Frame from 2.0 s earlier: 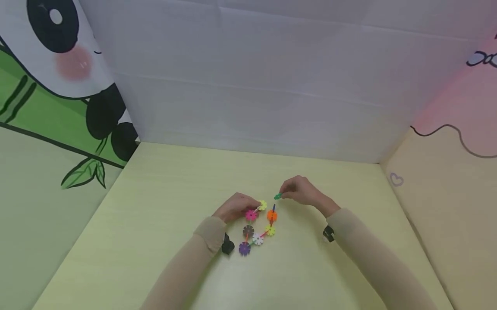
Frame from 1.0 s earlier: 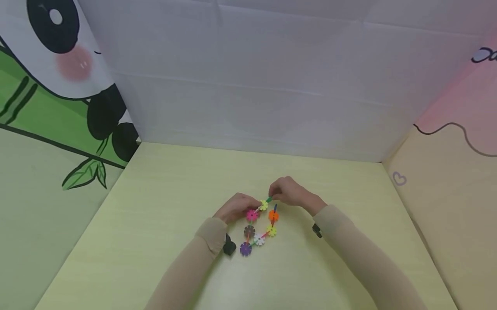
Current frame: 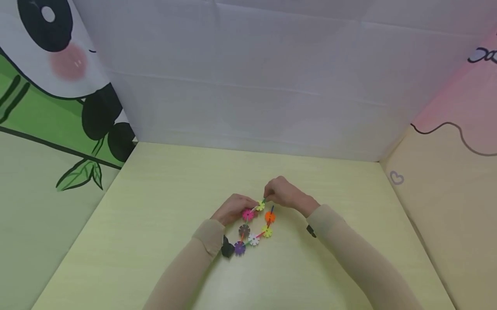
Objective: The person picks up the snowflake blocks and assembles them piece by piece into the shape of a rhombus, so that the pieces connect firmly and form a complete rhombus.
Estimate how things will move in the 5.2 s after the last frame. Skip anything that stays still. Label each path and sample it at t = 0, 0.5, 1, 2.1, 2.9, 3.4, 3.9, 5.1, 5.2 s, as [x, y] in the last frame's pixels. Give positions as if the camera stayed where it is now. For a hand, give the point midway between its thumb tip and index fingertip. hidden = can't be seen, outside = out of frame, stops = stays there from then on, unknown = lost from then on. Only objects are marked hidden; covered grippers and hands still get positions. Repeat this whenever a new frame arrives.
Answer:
white snowflake block: hidden hidden hidden hidden [332, 238] [332, 236] [331, 233] [281, 191] [278, 190]
right hand: [258, 199] [257, 200] [257, 201] [268, 194] [311, 220] [323, 233] [322, 232] [276, 189] [274, 188]

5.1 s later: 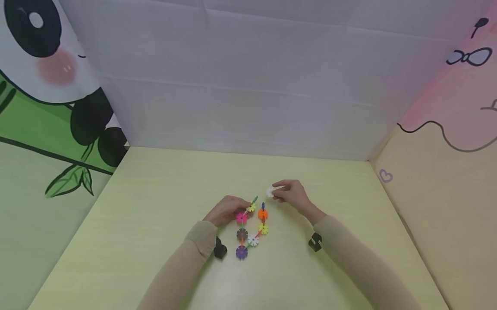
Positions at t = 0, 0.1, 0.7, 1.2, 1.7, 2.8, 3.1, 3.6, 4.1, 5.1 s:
white snowflake block: [270, 192] [268, 191] [261, 192] [258, 194] stops
left hand: [244, 206] [244, 206] [245, 206] [244, 205] [244, 205] [245, 205] [246, 200] [247, 195] stops
right hand: [265, 190] [263, 189] [256, 190] [254, 191] [254, 192] [254, 193] [254, 191] [252, 190] [257, 193] [255, 209]

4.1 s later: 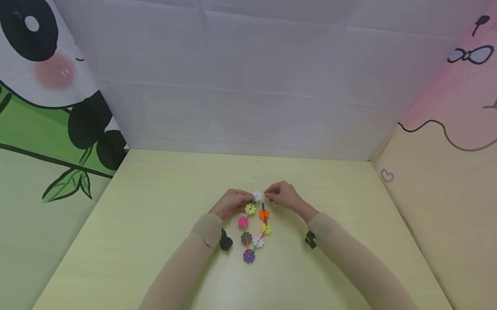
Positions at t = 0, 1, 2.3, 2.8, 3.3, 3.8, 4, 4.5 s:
right hand: [258, 195] [256, 211] [254, 210] [251, 209] [249, 210] [250, 209] [251, 208] [256, 206]

